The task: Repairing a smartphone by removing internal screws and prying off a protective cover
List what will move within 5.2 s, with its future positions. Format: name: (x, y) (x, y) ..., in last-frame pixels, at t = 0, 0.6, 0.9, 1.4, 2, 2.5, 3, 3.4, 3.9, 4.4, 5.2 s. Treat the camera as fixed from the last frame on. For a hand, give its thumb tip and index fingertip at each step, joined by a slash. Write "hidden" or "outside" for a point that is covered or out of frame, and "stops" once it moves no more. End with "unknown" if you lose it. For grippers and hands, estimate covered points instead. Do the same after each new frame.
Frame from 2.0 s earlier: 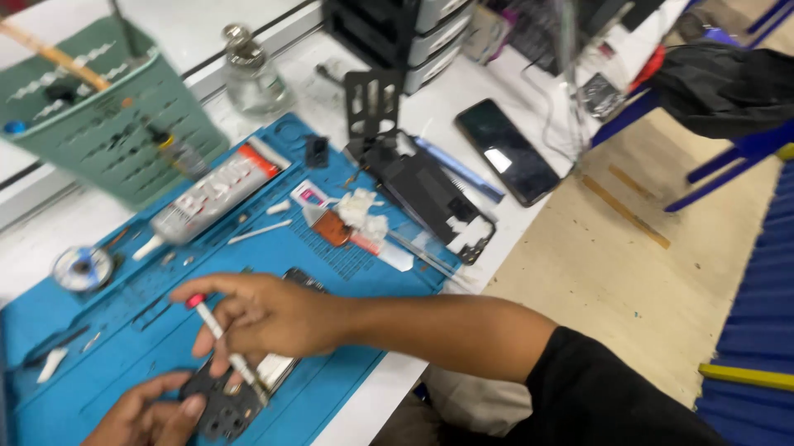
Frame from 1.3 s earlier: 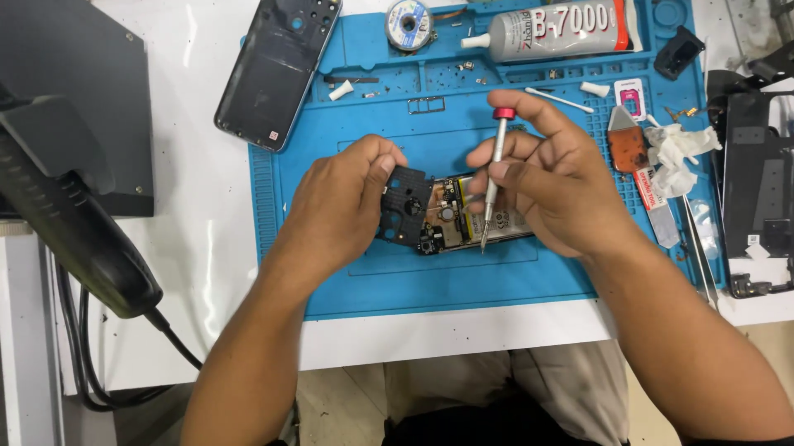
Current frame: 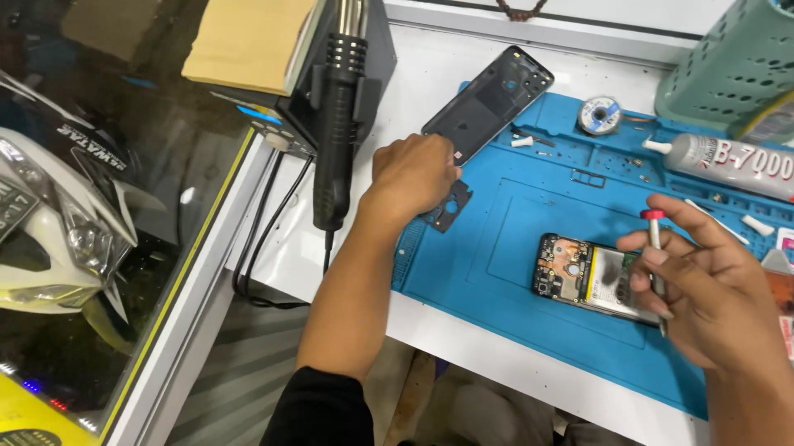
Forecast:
precision screwdriver with red cap: (658, 270) (651, 268) (651, 268) (646, 265) (636, 259) (705, 252) (776, 256) (741, 239) outside (740, 271) (775, 239)
opened smartphone with exposed battery: (608, 280) (608, 280) (608, 280) (603, 276) (595, 277) (606, 280) (616, 280) (624, 282) (604, 275) (601, 278) (597, 278)
left hand: (452, 167)/(440, 182) (466, 165)/(450, 157) (503, 160)/(479, 171) (573, 294)/(589, 223) (543, 308)/(576, 239) (543, 304)/(576, 235) (544, 297)/(584, 238) (544, 299)/(587, 239) (547, 302)/(584, 233) (540, 302)/(580, 240) (537, 303)/(575, 240)
right hand: (649, 253)/(649, 203) (644, 254)/(643, 203) (645, 254)/(643, 201) (638, 257)/(638, 204) (620, 264)/(627, 206) (675, 236)/(695, 194) (730, 229)/(758, 199) (750, 245)/(764, 192) outside (754, 237)/(760, 198) outside

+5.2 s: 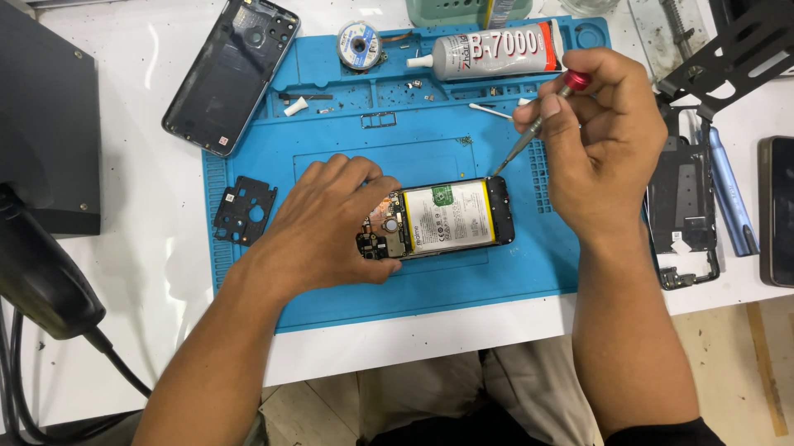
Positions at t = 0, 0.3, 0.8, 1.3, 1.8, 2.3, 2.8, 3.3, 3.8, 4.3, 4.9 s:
precision screwdriver with red cap: (536, 126) (531, 126) (512, 135) (506, 143) (504, 138) (504, 142) (509, 141) (509, 140) (515, 138) (511, 145) (495, 157)
left hand: (391, 272)/(396, 193) (391, 272)/(396, 194) (387, 272)/(394, 194) (390, 271)/(394, 194) (394, 269)/(393, 194) (398, 268)/(392, 194) (399, 266)/(391, 196) (399, 266)/(390, 198) (421, 266)/(394, 196) (496, 259)/(471, 188) (485, 259)/(469, 185)
right hand: (552, 91)/(568, 64) (545, 95)/(560, 64) (491, 139)/(526, 84) (494, 146)/(518, 98) (487, 142)/(509, 97) (488, 141)/(517, 92) (511, 132)/(528, 87) (513, 129)/(532, 84) (510, 126)/(532, 80) (515, 132)/(529, 92) (488, 151)/(509, 109)

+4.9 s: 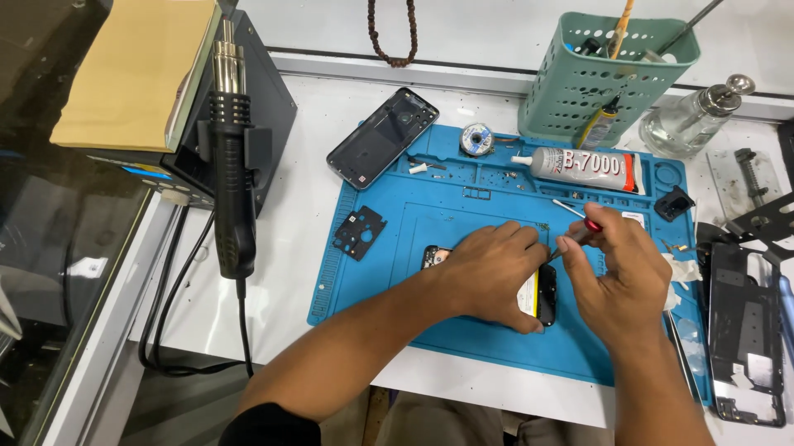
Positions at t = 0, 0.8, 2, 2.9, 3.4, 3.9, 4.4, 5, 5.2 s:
precision screwdriver with red cap: (571, 242) (577, 237) (579, 233) (580, 234) (585, 233) (590, 233) (595, 235) stops
left hand: (541, 328)/(540, 263) (538, 261)/(532, 264) (529, 253)/(530, 266) (539, 257)/(530, 267) (542, 258)/(533, 263) (541, 259)/(534, 259) (540, 268)/(534, 267) stops
right hand: (566, 236)/(590, 208) (568, 235)/(600, 204) (578, 232)/(607, 195) (572, 235)/(604, 195) (585, 235)/(616, 194) (589, 233)/(623, 192) (593, 231)/(637, 192) stops

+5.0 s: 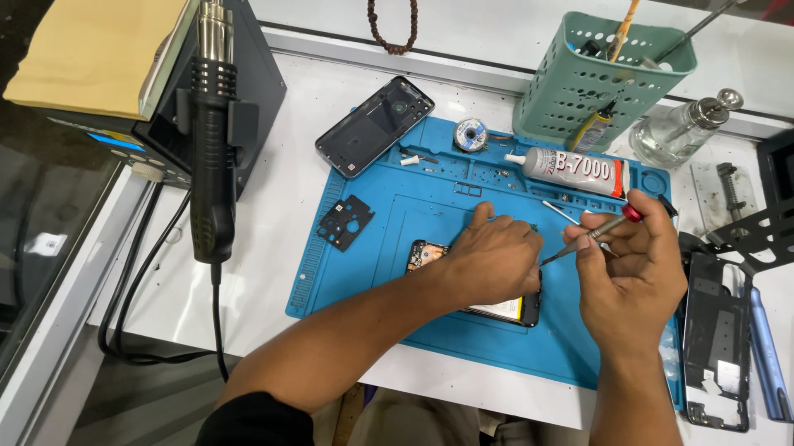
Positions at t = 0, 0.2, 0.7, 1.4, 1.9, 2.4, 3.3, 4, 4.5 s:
left hand: (527, 264)/(517, 266) (532, 266)/(518, 265) (527, 262)/(517, 261) (533, 262)/(521, 263) (524, 248)/(509, 247) (431, 206)/(432, 221) (435, 232)/(431, 220) (501, 324)/(509, 258) (486, 337)/(498, 266)
right hand: (586, 234)/(633, 196) (585, 235)/(633, 196) (584, 233)/(630, 196) (582, 235)/(628, 197) (589, 232)/(633, 196) (590, 234)/(631, 197) (585, 246)/(615, 202) (585, 245)/(606, 204) (588, 248)/(606, 213)

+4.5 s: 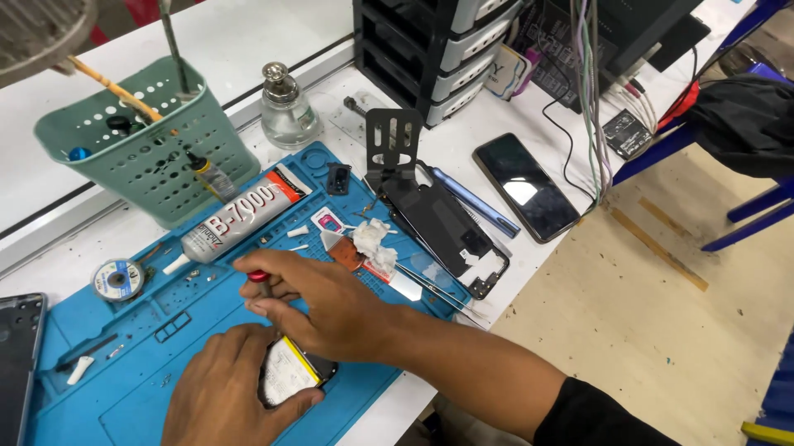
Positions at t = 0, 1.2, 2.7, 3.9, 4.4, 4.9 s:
precision screwdriver with red cap: (266, 295) (255, 301) (260, 322) (261, 338) (256, 337) (315, 370)
opened smartphone with exposed battery: (275, 384) (255, 387) stops
left hand: (321, 398)/(276, 333) (324, 387)/(271, 343) (326, 382)/(269, 341) (329, 389)/(294, 328) (331, 381)/(287, 334) (329, 384)/(271, 342)
right hand: (261, 305)/(241, 267) (248, 295)/(242, 263) (254, 327)/(242, 299) (261, 347)/(246, 328) (260, 316)/(248, 293) (347, 362)/(339, 370)

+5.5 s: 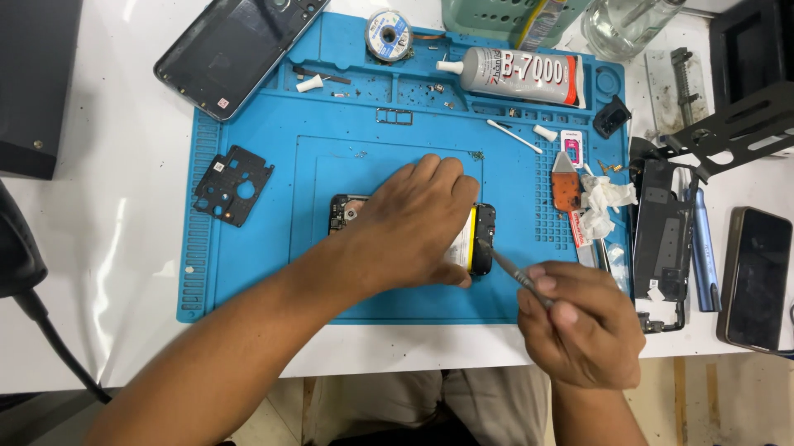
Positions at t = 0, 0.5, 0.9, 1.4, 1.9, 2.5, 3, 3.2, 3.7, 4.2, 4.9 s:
precision screwdriver with red cap: (526, 282) (517, 218) (516, 221) (520, 219) (521, 220) (519, 217) (527, 211) stops
left hand: (461, 287)/(458, 211) (465, 287)/(458, 211) (464, 284)/(465, 209) (474, 238)/(466, 233) (474, 234)/(463, 229) (471, 233)/(460, 229) (475, 241)/(472, 230) (476, 238)/(466, 231) (474, 236)/(466, 228) (473, 236)/(459, 234) (475, 232)/(456, 235)
right hand: (532, 295)/(568, 306) (506, 221)/(551, 191) (495, 234)/(542, 197) (507, 232)/(558, 190) (501, 227)/(559, 193) (501, 222)/(564, 183) (502, 223)/(564, 173) (507, 211)/(570, 170) (506, 213)/(566, 181) (516, 212)/(562, 180) (522, 214)/(567, 176)

